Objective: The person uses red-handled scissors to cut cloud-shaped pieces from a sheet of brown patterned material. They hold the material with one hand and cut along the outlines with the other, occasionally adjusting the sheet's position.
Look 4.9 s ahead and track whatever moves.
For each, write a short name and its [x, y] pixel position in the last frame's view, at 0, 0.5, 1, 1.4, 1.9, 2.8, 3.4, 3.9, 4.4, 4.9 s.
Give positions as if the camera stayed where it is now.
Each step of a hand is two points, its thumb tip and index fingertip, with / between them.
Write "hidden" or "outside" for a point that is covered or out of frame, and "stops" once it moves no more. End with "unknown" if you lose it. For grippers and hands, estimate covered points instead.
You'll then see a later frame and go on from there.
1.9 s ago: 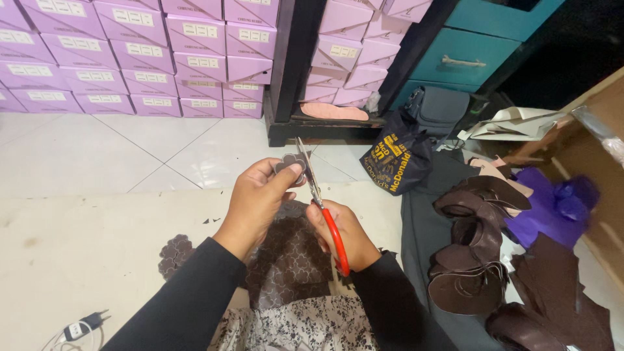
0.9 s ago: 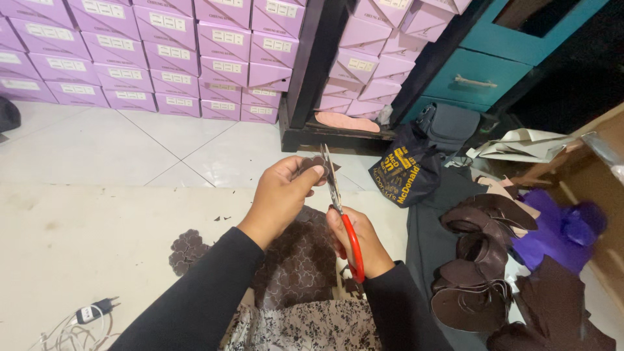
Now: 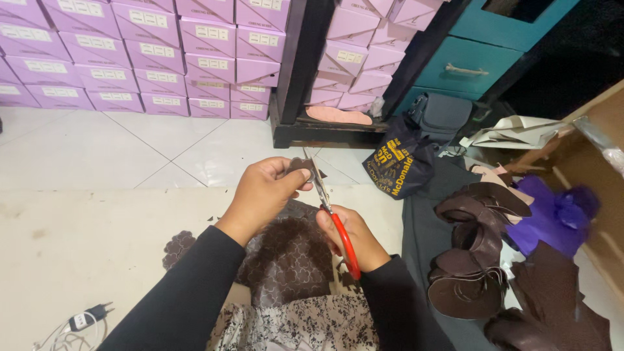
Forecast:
small brown flower-shaped piece: [301, 169] [295, 172] [295, 173] [298, 176] [302, 182] [306, 180] [307, 179] [304, 178] [306, 181] [300, 175]
right hand: [321, 213]/[325, 231] [315, 217]/[317, 234] [314, 217]/[316, 234] [315, 218]/[314, 232] [317, 219]/[315, 235] [313, 210]/[314, 230] [310, 210]/[301, 213] [322, 212]/[313, 231] [319, 211]/[314, 231] [328, 201]/[317, 223]

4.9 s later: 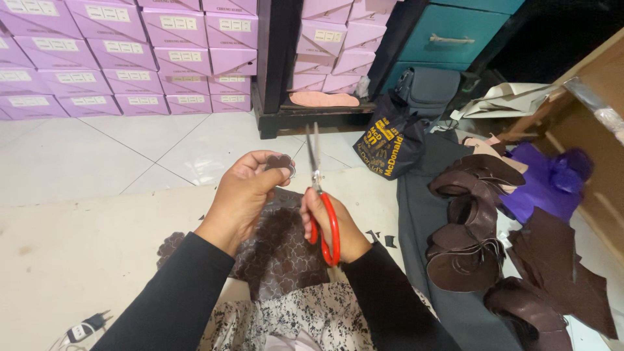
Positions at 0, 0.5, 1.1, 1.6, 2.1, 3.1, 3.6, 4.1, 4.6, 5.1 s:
red-handled scissors: [319, 191] [336, 188] [371, 190] [373, 191] [370, 201] [350, 215] [350, 215] [344, 213] [365, 223] [356, 226]
small brown flower-shaped piece: [280, 166] [272, 179] hidden hidden hidden hidden hidden hidden hidden hidden
brown sheet with flower outlines: [284, 246] [284, 246] [284, 246] [284, 246] [284, 246] [291, 254] [292, 249] [305, 252] [298, 251] [284, 250]
left hand: [285, 172]/[283, 159] [277, 163]/[282, 152] [181, 228]/[154, 227] [269, 238]/[258, 222] [270, 226]/[266, 218] [270, 254]/[274, 243] [311, 243]/[311, 240] [290, 250]/[284, 247] [281, 240]/[275, 227] [297, 313]/[321, 307]
right hand: [312, 190]/[303, 213] [319, 194]/[320, 213] [351, 200]/[355, 215] [351, 200]/[360, 212] [345, 212]/[359, 219] [331, 229]/[343, 231] [332, 231]/[344, 234] [325, 230]/[342, 231] [349, 244]/[360, 246] [339, 245]/[352, 252]

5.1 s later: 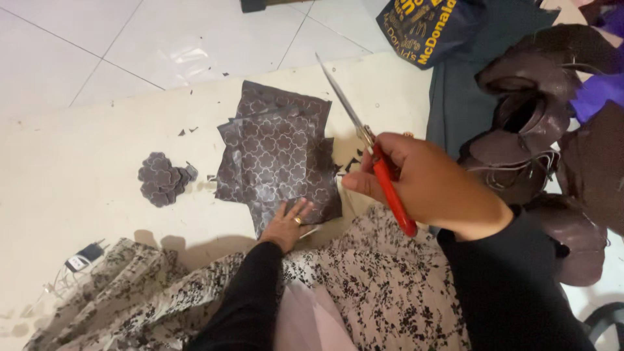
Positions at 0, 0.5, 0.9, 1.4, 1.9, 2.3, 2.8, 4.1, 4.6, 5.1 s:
red-handled scissors: [373, 149] [370, 140] [365, 137] [357, 96] [449, 37] [433, 46] [449, 77] [303, 95] [302, 101] [321, 99]
brown sheet with flower outlines: [279, 164] [281, 145] [285, 152] [278, 119] [322, 14] outside outside outside outside outside
left hand: [299, 230]/[327, 222] [298, 223]/[310, 219] [269, 159]/[230, 134] [280, 95]/[280, 108] [276, 47]/[303, 7] [238, 30]/[255, 25] [243, 55]/[265, 18] outside outside/[225, 2] outside
right hand: [346, 183]/[365, 187] [348, 173]/[368, 172] [341, 167]/[363, 167] [336, 115]/[354, 128] [374, 51]/[404, 46] [381, 27]/[406, 37] [366, 88]/[396, 83] [267, 130]/[277, 120] [266, 130]/[303, 116] [301, 121]/[296, 124]

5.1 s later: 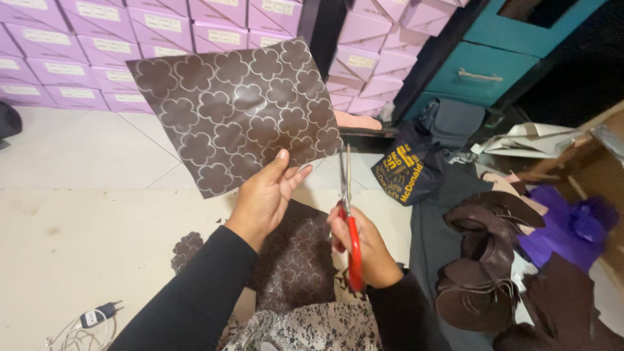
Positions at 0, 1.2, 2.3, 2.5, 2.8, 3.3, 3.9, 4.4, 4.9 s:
brown sheet with flower outlines: [242, 112] [285, 126] [271, 122] [264, 125] [257, 124] [260, 124] [257, 126] [274, 131] [269, 134]
left hand: [284, 143]/[302, 147] [313, 167]/[337, 174] [310, 156]/[324, 161] [305, 158]/[323, 162] [298, 160]/[318, 162] [297, 167]/[319, 168] [294, 169]/[314, 174] [304, 179]/[323, 182] [302, 178]/[322, 180]
right hand: [336, 221]/[330, 224] [353, 218]/[338, 227] [338, 210]/[330, 221] [336, 212]/[329, 224] [335, 213]/[328, 228] [336, 217]/[333, 231] [333, 220]/[335, 236] stops

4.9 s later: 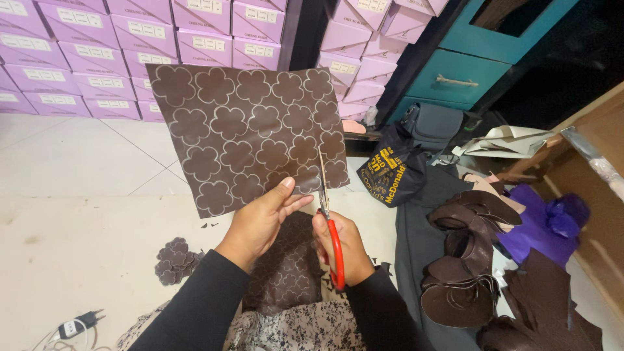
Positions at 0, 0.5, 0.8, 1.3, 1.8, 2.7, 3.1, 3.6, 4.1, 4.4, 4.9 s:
red-handled scissors: [327, 214] [325, 214] [329, 212] [326, 211] [330, 210] [334, 211] [336, 211] [340, 210] [340, 209] stops
brown sheet with flower outlines: [253, 137] [254, 136] [266, 137] [262, 142] [271, 143] [281, 149] [276, 148] [286, 150] [281, 150] [290, 154] [287, 153]
left hand: [287, 179]/[306, 181] [287, 179]/[304, 181] [291, 184]/[307, 189] [292, 185]/[308, 188] [294, 191]/[308, 196] [299, 198]/[312, 203] [302, 197]/[318, 203] [302, 201]/[319, 210] [304, 200]/[321, 207] [304, 206]/[319, 216] [304, 204]/[320, 216]
right hand: [318, 217]/[319, 237] [316, 215]/[317, 237] [321, 214]/[318, 234] [316, 213]/[317, 235] [322, 212]/[318, 233] [328, 210]/[319, 231] [328, 208]/[321, 231] [335, 209]/[320, 229] [331, 207]/[327, 232] [337, 206]/[327, 228] [337, 205]/[335, 230]

